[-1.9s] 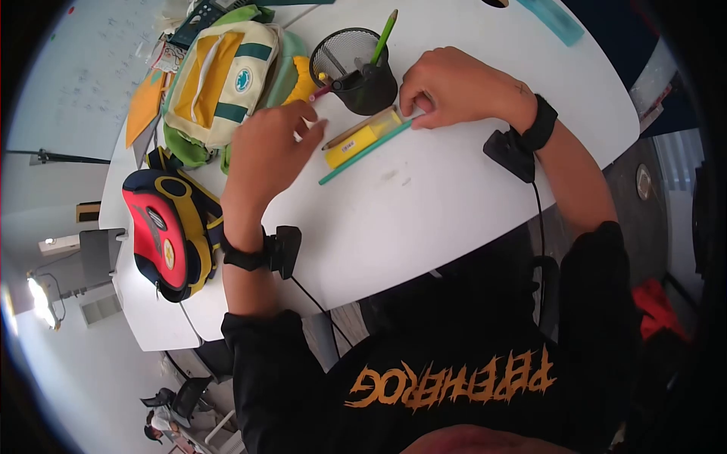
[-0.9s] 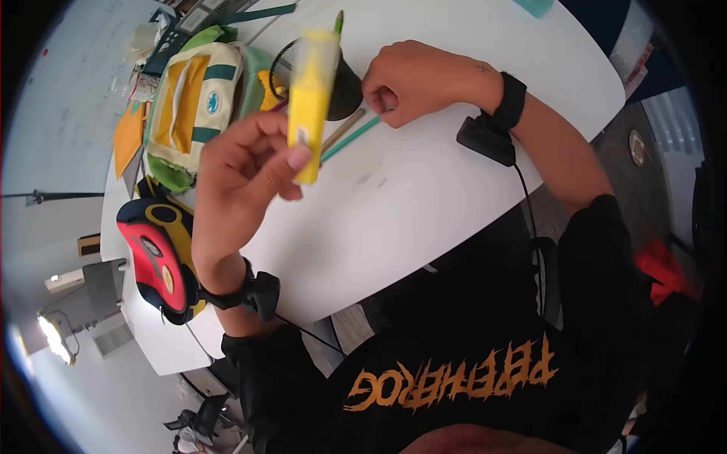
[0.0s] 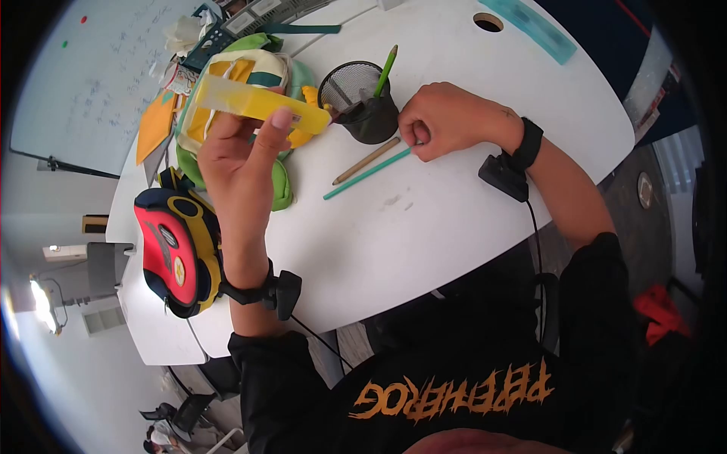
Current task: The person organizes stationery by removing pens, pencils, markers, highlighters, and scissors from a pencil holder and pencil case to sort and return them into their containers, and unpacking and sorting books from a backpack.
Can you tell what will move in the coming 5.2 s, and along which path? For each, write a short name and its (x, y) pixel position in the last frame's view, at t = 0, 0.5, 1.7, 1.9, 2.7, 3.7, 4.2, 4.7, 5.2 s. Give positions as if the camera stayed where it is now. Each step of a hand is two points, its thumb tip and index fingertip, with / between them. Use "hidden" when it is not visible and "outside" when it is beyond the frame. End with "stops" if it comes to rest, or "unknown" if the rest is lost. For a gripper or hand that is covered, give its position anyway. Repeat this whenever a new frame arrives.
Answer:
yellow highlighter: (264, 104) (298, 101) (341, 105) (341, 105) (341, 105) (388, 25) outside stops
teal pencil: (370, 173) (387, 191) (382, 81) (382, 81) (382, 81) (431, 17) outside stops
natural wooden pencil: (367, 161) (367, 161) (375, 169) (366, 154) (337, 112) hidden hidden hidden hidden
black mesh pen holder: (360, 104) (360, 104) (360, 104) (360, 104) (360, 104) (408, 38) (436, 12) stops
lime green pencil: (383, 78) (383, 78) (383, 78) (383, 78) (383, 78) (417, 39) (430, 10) outside outside
dark pink pencil: (334, 124) (334, 124) (334, 124) (334, 124) (334, 124) (387, 29) hidden hidden hidden
left hand: (280, 112)/(278, 91) (292, 111)/(277, 90) (343, 187)/(339, 180) (348, 168)/(339, 150) (323, 118)/(310, 93) (333, 122)/(326, 98) (359, 139)/(355, 119) (366, 151)/(359, 132) (367, 156)/(359, 133)
right hand: (424, 148)/(420, 140) (415, 147)/(415, 144) (445, 39)/(399, 24) (427, 37)/(392, 34) (403, 88)/(375, 56) (414, 58)/(426, 20) (426, 44)/(428, 23) (445, 30)/(451, 27) (492, 20)/(501, 13)

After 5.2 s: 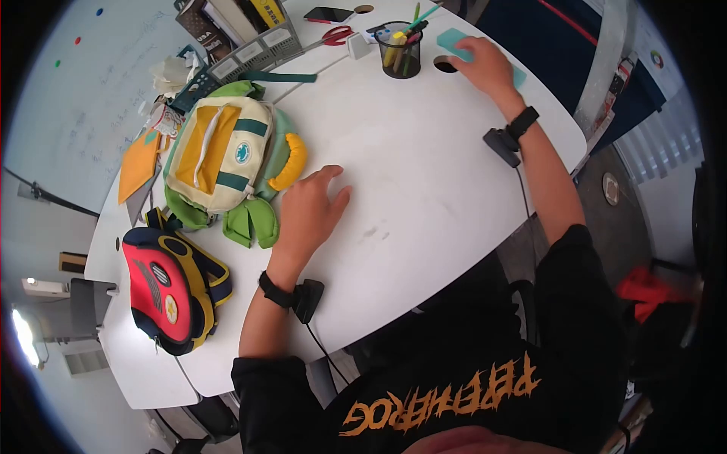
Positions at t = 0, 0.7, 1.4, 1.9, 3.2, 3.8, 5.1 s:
translucent teal pencil case: (479, 58) (448, 116) (326, 188) (352, 188) (338, 187) (337, 181) (350, 160)
blue-handled scissors: hidden hidden hidden (361, 190) (349, 186) (351, 199) (355, 222)
clear gel pen with black grip: hidden hidden hidden hidden (344, 172) (340, 185) (360, 202)
left hand: (346, 194)/(338, 174) (363, 186)/(342, 153) (321, 198)/(295, 182) (338, 224)/(305, 183) (331, 220)/(304, 179) (329, 220)/(303, 178) (339, 222)/(322, 209)
right hand: (449, 62)/(457, 54) (480, 136)/(471, 109) (364, 170)/(345, 169) (361, 122)/(361, 117) (364, 194)/(356, 164) (361, 200)/(356, 176) (366, 220)/(350, 198)

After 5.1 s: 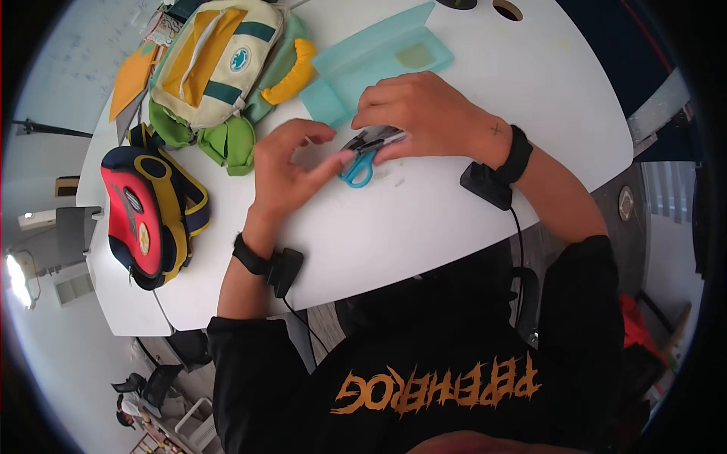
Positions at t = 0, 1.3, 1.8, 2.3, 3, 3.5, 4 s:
blue-handled scissors: (367, 160) (353, 150) (356, 158) (352, 148) (356, 120) (372, 68) (356, 98)
clear gel pen with black grip: hidden (383, 156) (385, 161) (405, 163) stops
clear gel pen with black grip: (377, 136) (365, 133) (363, 141) (358, 149) (358, 154) (358, 150) (356, 148)
left hand: (346, 157)/(326, 136) (338, 168)/(338, 141) (360, 174)/(354, 132) (352, 166)/(353, 138) (342, 164)/(346, 151) (343, 161)/(347, 149) (344, 158)/(347, 145)
right hand: (380, 159)/(366, 129) (398, 134)/(395, 116) (400, 140)/(397, 120) (384, 136)/(381, 124) (387, 101)/(389, 90) (410, 60)/(413, 58) (415, 82)/(417, 76)

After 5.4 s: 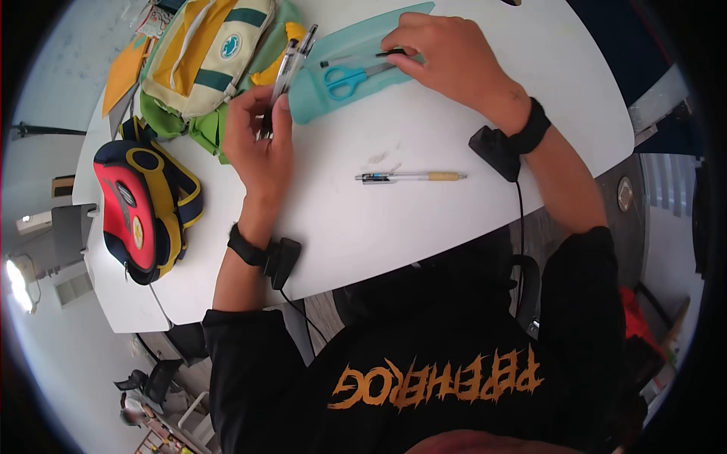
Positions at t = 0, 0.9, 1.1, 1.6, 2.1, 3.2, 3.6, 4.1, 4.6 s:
clear pen with tan grip: (411, 177) (411, 177) (411, 177) (411, 177) (411, 177) (399, 121) (359, 79) (380, 71) hidden
clear gel pen with black grip: (279, 82) (304, 95) (306, 91) (334, 99) (361, 59) (360, 61) (360, 61) (360, 61) hidden
gray retractable pen: (295, 67) (350, 82) (363, 79) (369, 83) (369, 83) (369, 83) (369, 83) (369, 83) hidden
left hand: (283, 98)/(269, 92) (301, 105)/(286, 96) (299, 106)/(291, 94) (312, 116)/(312, 100) (327, 131)/(320, 123) (351, 150)/(348, 137) (316, 111)/(308, 101) (314, 112)/(308, 97) (316, 117)/(309, 92)
right hand: (394, 57)/(395, 51) (383, 78)/(372, 58) (413, 65)/(408, 55) (373, 92)/(359, 75) (397, 31)/(394, 27) (394, 52)/(394, 45) (391, 69)/(388, 54) (398, 26)/(393, 18) (398, 49)/(413, 49)

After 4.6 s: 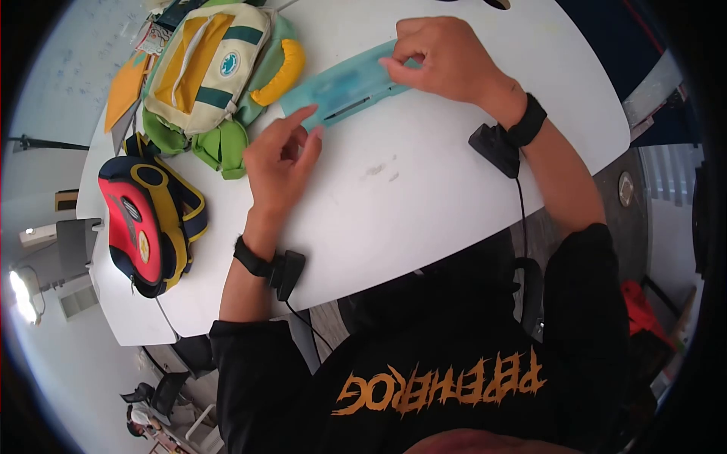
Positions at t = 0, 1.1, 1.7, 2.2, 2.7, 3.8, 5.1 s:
translucent teal pencil case: (353, 85) (348, 86) (349, 87) (348, 89) (347, 91) (424, 45) (553, 35)
left hand: (314, 131)/(307, 107) (324, 141)/(327, 116) (326, 141)/(328, 114) (328, 145)/(329, 119) (329, 145)/(327, 122) (322, 135)/(321, 120) (318, 132)/(317, 120)
right hand: (390, 62)/(405, 61) (380, 80)/(369, 46) (379, 82)/(365, 55) (378, 82)/(359, 52) (381, 95)/(363, 52) (414, 61)/(395, 50) (510, 4)/outside

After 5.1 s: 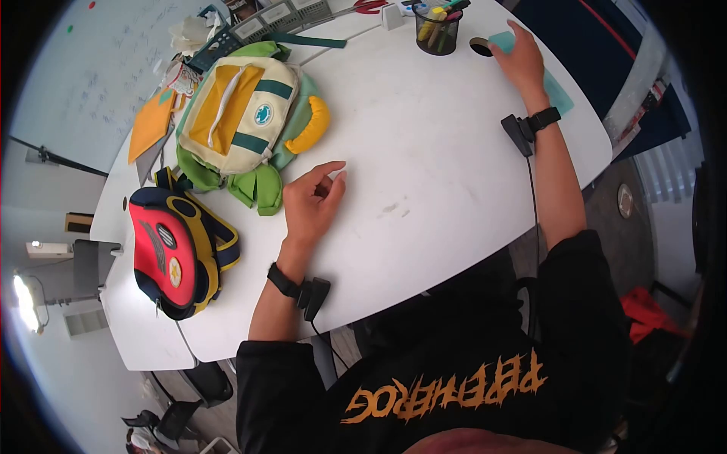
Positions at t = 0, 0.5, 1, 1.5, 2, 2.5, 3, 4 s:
yellow highlighter: (431, 24) (408, 27) (380, 70) (361, 132) (358, 146) (355, 150) (365, 157) (351, 143)
teal pencil: (450, 7) (445, 15) (407, 67) (355, 155) (358, 170) (355, 168) (367, 177) (395, 241)
natural wooden pencil: hidden hidden hidden (362, 132) (358, 152) (354, 156) (364, 161) (362, 164)
black mesh pen holder: (437, 30) (420, 36) (399, 64) (371, 121) (364, 143) (408, 69) (392, 73) (393, 79)
lime green pencil: hidden (445, 12) (417, 60) (366, 151) hidden hidden hidden (362, 187)
dark pink pencil: hidden hidden (370, 84) (347, 149) (354, 160) hidden hidden (361, 170)
slim black marker: hidden hidden hidden hidden hidden (353, 165) (365, 173) (381, 203)
left hand: (342, 177)/(341, 167) (342, 176)/(341, 167) (327, 168)/(321, 152) (347, 172)/(323, 133) (345, 183)/(333, 148) (333, 186)/(329, 153) (348, 187)/(340, 154) (325, 167)/(320, 152)
right hand: (495, 49)/(507, 24) (419, 54)/(441, 20) (401, 87)/(406, 39) (396, 119)/(357, 97) (385, 144)/(343, 132) (418, 86)/(413, 39) (399, 91)/(417, 45) (394, 176)/(406, 162)

